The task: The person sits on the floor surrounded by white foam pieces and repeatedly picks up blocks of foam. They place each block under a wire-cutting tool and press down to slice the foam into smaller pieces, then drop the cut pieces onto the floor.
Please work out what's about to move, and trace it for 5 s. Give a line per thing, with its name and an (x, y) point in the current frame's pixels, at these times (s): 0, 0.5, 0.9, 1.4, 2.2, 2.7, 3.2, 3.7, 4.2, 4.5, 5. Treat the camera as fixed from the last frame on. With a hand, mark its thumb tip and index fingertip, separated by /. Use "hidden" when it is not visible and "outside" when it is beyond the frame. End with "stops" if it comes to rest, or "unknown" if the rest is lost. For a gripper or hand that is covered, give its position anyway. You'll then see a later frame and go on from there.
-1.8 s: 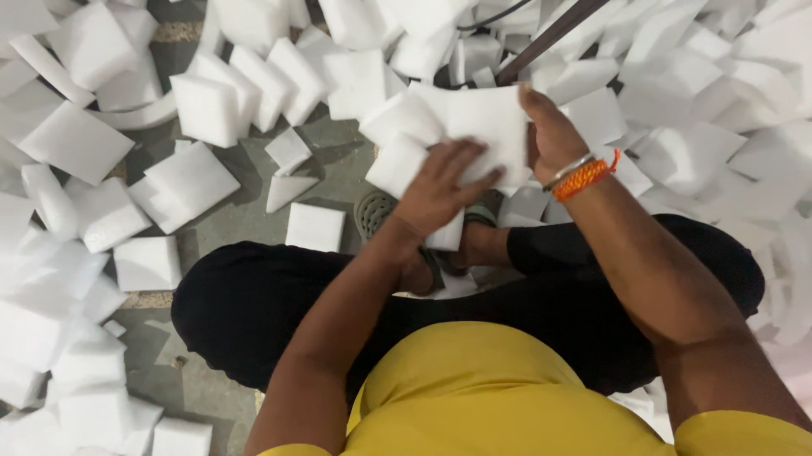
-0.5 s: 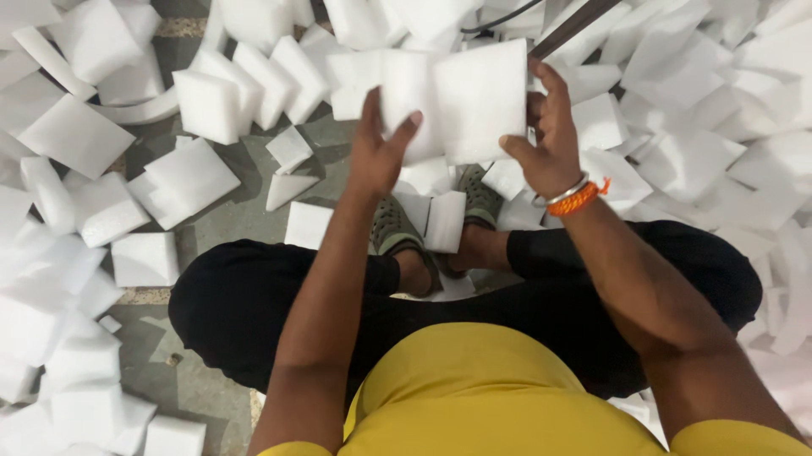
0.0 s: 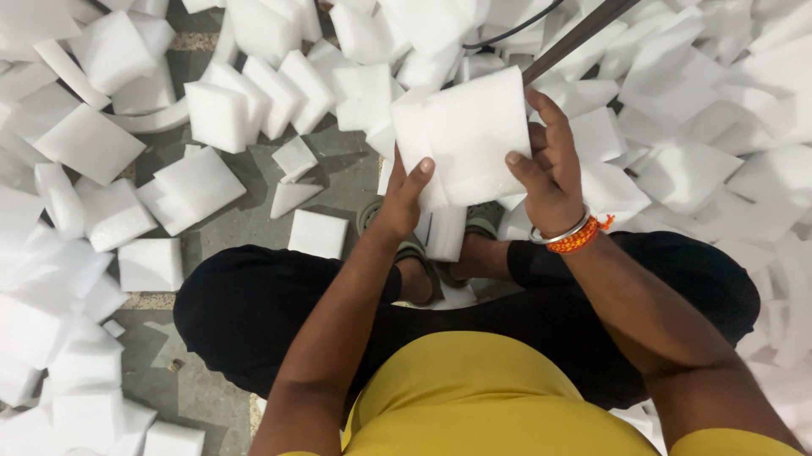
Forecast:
white L-shaped foam piece: (475, 137) (473, 126) (477, 14) outside (464, 90) (463, 75) (465, 56) outside outside (460, 57) (453, 66)
white foam square: (410, 146) (409, 119) (401, 33) outside (411, 107) (400, 89) (404, 71) outside (408, 10) (407, 68) (395, 83)
left hand: (433, 160)/(414, 118) (439, 147)/(400, 92) (385, 29)/(396, 6) outside (405, 107)/(389, 68) (422, 108)/(378, 55) (398, 65)/(397, 34) outside outside (399, 45)/(398, 21) (406, 107)/(389, 61)
right hand: (509, 156)/(531, 91) (503, 129)/(520, 76) (513, 3)/outside outside (490, 78)/(490, 45) (496, 79)/(504, 31) (483, 66)/(510, 3) outside (497, 13)/outside (486, 66)/(508, 7) (536, 45)/(511, 38)

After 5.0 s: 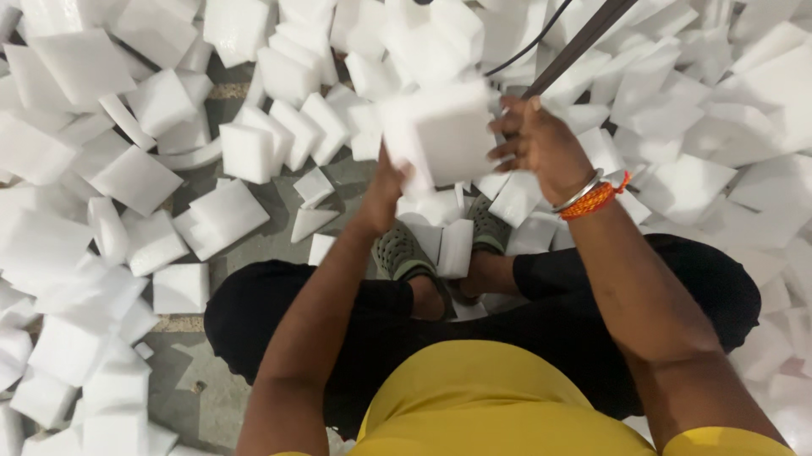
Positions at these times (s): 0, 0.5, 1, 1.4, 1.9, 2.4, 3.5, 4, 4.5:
white L-shaped foam piece: (453, 127) (436, 38) (459, 47) (474, 83) (415, 146) (119, 366) hidden hidden hidden
white foam square: (401, 142) (388, 81) (403, 77) (422, 93) (366, 151) (86, 383) hidden hidden hidden
white L-shaped foam piece: hidden hidden hidden hidden hidden hidden (456, 71) (454, 129) (540, 166)
white L-shaped foam piece: hidden hidden hidden hidden hidden hidden hidden (432, 181) (424, 202)
left hand: (410, 164)/(396, 121) (341, 57)/(408, 64) (372, 58)/(406, 57) (420, 106)/(402, 59) (399, 172)/(359, 131) (82, 392)/(84, 419) (382, 211)/(371, 177) (368, 161)/(334, 128) (424, 186)/(402, 166)
right hand: (527, 108)/(506, 99) (476, 48)/(487, 1) (513, 61)/(522, 24) (495, 61)/(526, 4) (431, 145)/(445, 83) (416, 216)/(410, 191) (470, 61)/(495, 37) (484, 133)/(492, 113) (533, 165)/(558, 128)

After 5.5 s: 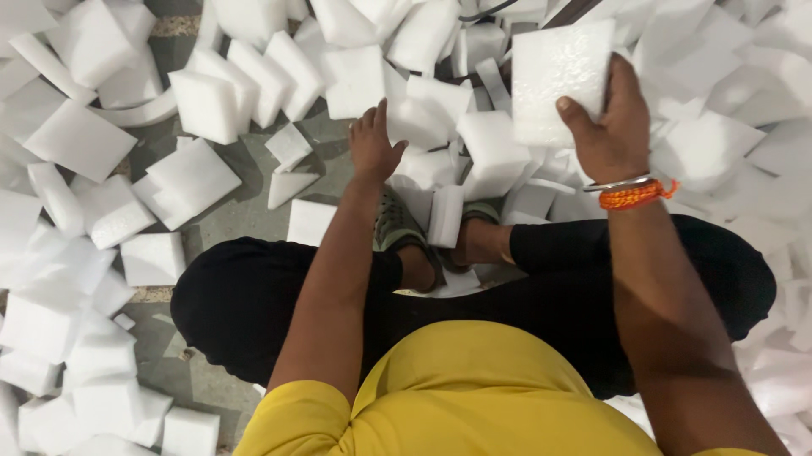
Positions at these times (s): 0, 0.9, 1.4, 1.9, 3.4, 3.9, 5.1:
white L-shaped foam piece: (561, 84) (530, 85) (471, 120) (468, 125) outside (450, 81) (466, 1)
white foam square: (416, 124) (367, 110) (396, 149) (389, 138) outside (387, 98) outside
left hand: (404, 143)/(382, 100) (357, 111)/(326, 89) (399, 146)/(392, 94) (424, 149)/(386, 80) outside (374, 76)/(366, 24) (392, 34)/outside
right hand: (558, 99)/(594, 52) (527, 109)/(579, 39) (489, 129)/(524, 58) (493, 132)/(516, 67) outside (466, 73)/(476, 24) outside

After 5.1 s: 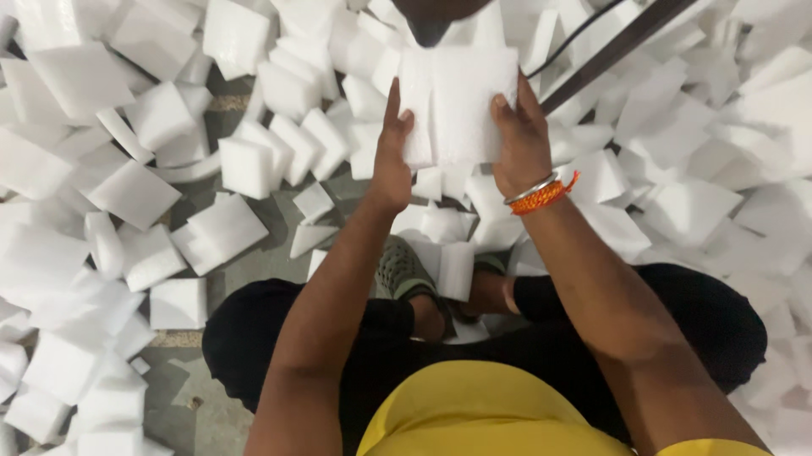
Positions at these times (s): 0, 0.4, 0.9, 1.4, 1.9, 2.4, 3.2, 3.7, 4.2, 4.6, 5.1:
white L-shaped foam piece: (475, 106) (484, 57) (484, 112) (482, 160) (456, 141) (456, 124) (452, 120) (445, 93) (449, 53) (468, 88) (478, 113)
white foam square: (416, 106) (418, 63) (424, 119) (431, 169) (407, 173) (411, 175) (390, 148) (389, 112) (394, 52) (406, 107) (411, 126)
left hand: (414, 130)/(403, 86) (387, 23)/outside (417, 122)/(403, 80) (441, 216)/(410, 144) (383, 166)/(409, 156) (359, 159)/(399, 150) (398, 160)/(382, 128) (400, 125)/(369, 93) (373, 41)/(360, 10) (420, 143)/(372, 76) (414, 152)/(406, 86)
right hand: (494, 98)/(503, 58) outside (496, 107)/(517, 57) (502, 153)/(493, 127) (525, 153)/(522, 117) (491, 171)/(502, 123) (486, 171)/(503, 132) (506, 104)/(494, 89) (489, 7)/(492, 7) (498, 73)/(522, 31) (505, 70)/(505, 48)

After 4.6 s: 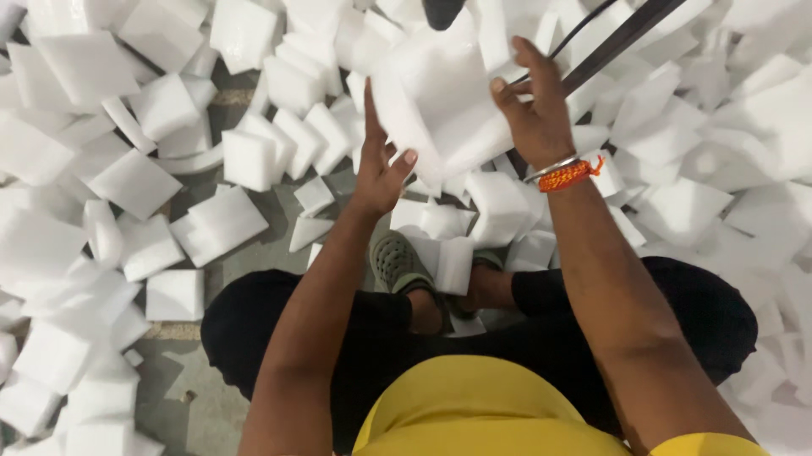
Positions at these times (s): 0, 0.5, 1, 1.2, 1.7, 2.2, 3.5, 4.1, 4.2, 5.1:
white L-shaped foam piece: (463, 99) (473, 124) (457, 141) (431, 155) (156, 235) hidden hidden hidden hidden hidden
white foam square: (401, 117) (406, 135) (401, 149) (371, 164) (139, 280) hidden hidden hidden hidden hidden
white L-shaped foam piece: (499, 208) (499, 208) (499, 208) (499, 208) (499, 208) (499, 208) (499, 208) (489, 206) (491, 203) (455, 175)
left hand: (415, 153)/(368, 85) (409, 161)/(402, 95) (409, 177)/(386, 112) (374, 177)/(333, 128) (124, 293)/(108, 291) outside (305, 347)/(282, 340) (323, 282)/(302, 268) (326, 275)/(306, 260) (405, 213)/(379, 175)
right hand: (493, 85)/(517, 44) (500, 82)/(500, 61) (469, 108)/(479, 77) (440, 140)/(461, 102) (441, 146)/(439, 139) (417, 171)/(412, 162) unknown

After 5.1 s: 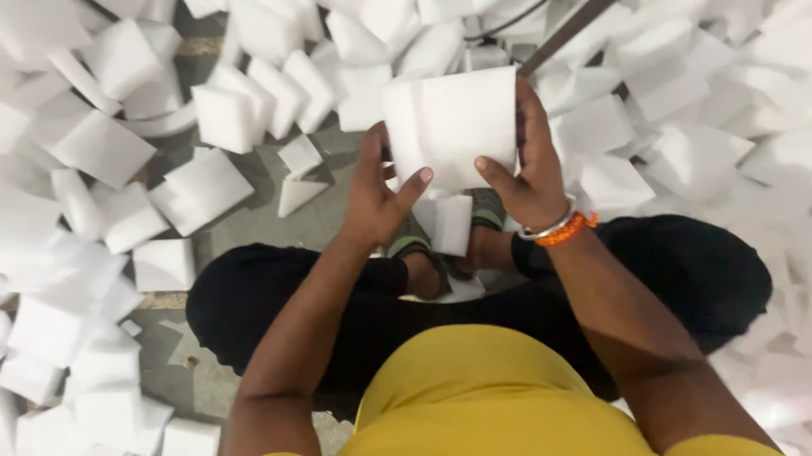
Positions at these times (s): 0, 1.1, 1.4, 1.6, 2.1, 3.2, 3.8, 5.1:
white L-shaped foam piece: (469, 127) (479, 124) (477, 52) (482, 26) (476, 32) (467, 113) (469, 75) (481, 65)
white foam square: (403, 133) (418, 122) (411, 50) (415, 18) (417, 10) (415, 110) (419, 65) (430, 61)
left hand: (414, 169)/(386, 127) (422, 124)/(411, 83) (406, 52)/(420, 20) outside outside (442, 128)/(394, 69) (415, 82)/(404, 52) (419, 68)/(406, 23)
right hand: (480, 161)/(518, 83) (504, 108)/(499, 79) (508, 21)/outside outside outside (526, 70)/(498, 57) (493, 61)/(504, 25) (500, 55)/(524, 8)

